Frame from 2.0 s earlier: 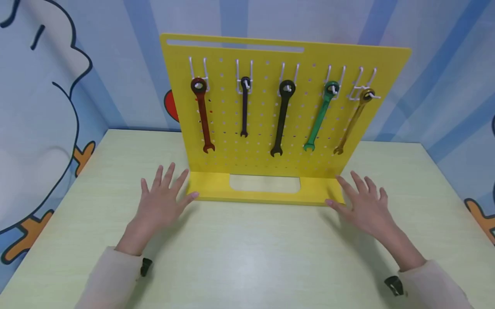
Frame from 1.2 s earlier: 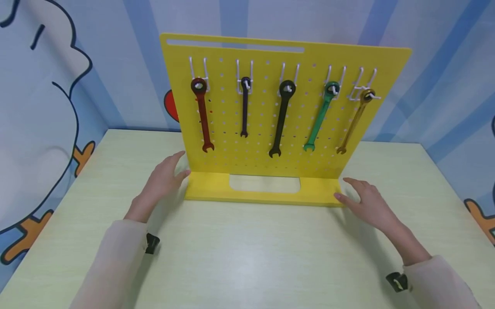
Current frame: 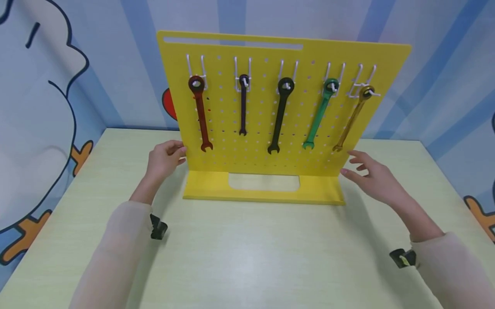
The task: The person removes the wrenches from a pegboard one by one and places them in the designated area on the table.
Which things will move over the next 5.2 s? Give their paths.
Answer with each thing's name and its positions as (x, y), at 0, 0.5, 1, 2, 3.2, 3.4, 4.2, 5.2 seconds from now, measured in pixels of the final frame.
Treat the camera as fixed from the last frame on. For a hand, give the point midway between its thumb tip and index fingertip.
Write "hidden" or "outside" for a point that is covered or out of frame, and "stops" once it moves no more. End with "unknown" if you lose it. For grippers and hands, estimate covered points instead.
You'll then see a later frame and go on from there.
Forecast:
gold wrench: (353, 119) (353, 119) (352, 120) (360, 127) (335, 173) (323, 183) (277, 216) (230, 235)
right hand: (337, 159) (347, 125) (346, 120) (346, 128) (326, 167) (315, 175) (273, 204) (230, 221)

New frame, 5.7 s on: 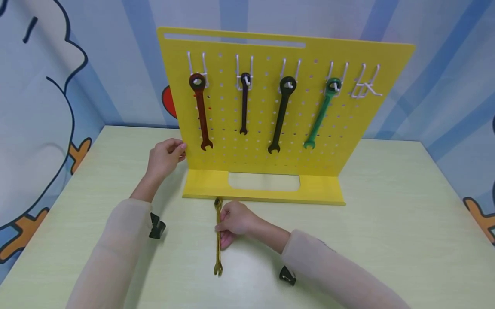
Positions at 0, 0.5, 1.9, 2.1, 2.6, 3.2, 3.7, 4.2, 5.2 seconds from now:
right hand: (220, 223) (216, 223) (236, 205) (242, 198) (264, 176) (297, 151) (319, 133) (319, 121) (317, 130)

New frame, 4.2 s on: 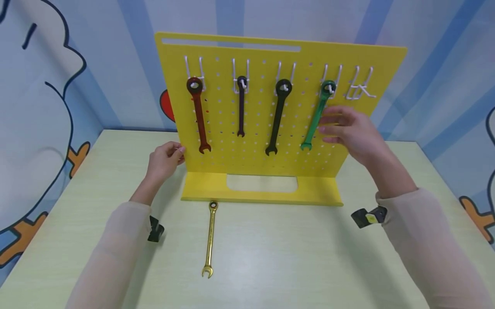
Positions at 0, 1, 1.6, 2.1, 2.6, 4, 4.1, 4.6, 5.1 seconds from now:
green wrench: (317, 116) (320, 123) (323, 125) (327, 131) (328, 134) (284, 188) (280, 193) (261, 213) (246, 227)
right hand: (315, 123) (313, 131) (315, 132) (319, 137) (320, 141) (279, 185) (276, 189) (258, 206) (244, 220)

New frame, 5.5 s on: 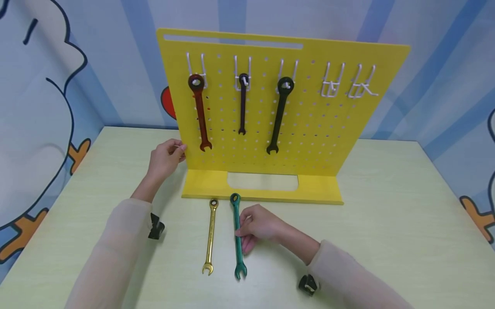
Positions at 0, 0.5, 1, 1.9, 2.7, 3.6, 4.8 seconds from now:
right hand: (238, 228) (235, 232) (233, 231) (240, 217) (254, 183) (279, 141) (277, 132)

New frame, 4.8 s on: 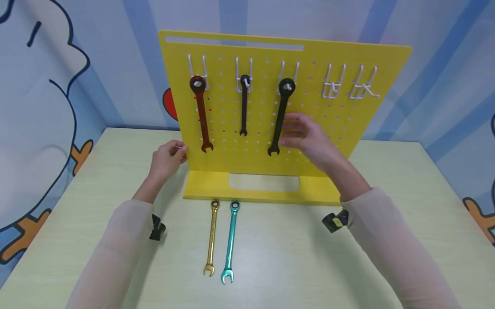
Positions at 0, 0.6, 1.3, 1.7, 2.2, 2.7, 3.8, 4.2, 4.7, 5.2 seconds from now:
large black wrench: (280, 118) (282, 125) (284, 129) (285, 129) (286, 129) (287, 130) (287, 158) (281, 179) (272, 203) (265, 220)
right hand: (278, 133) (278, 135) (279, 137) (279, 137) (280, 136) (281, 138) (282, 163) (278, 180) (270, 199) (262, 214)

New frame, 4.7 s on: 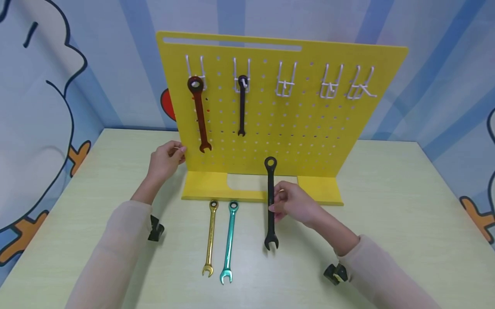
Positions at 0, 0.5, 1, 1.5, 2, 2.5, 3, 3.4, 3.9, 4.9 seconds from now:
large black wrench: (271, 203) (264, 220) (259, 233) (255, 244) (252, 248) stops
right hand: (268, 199) (261, 214) (257, 224) (254, 234) (251, 238) (255, 235) (256, 226) (258, 220) (258, 205) (257, 159)

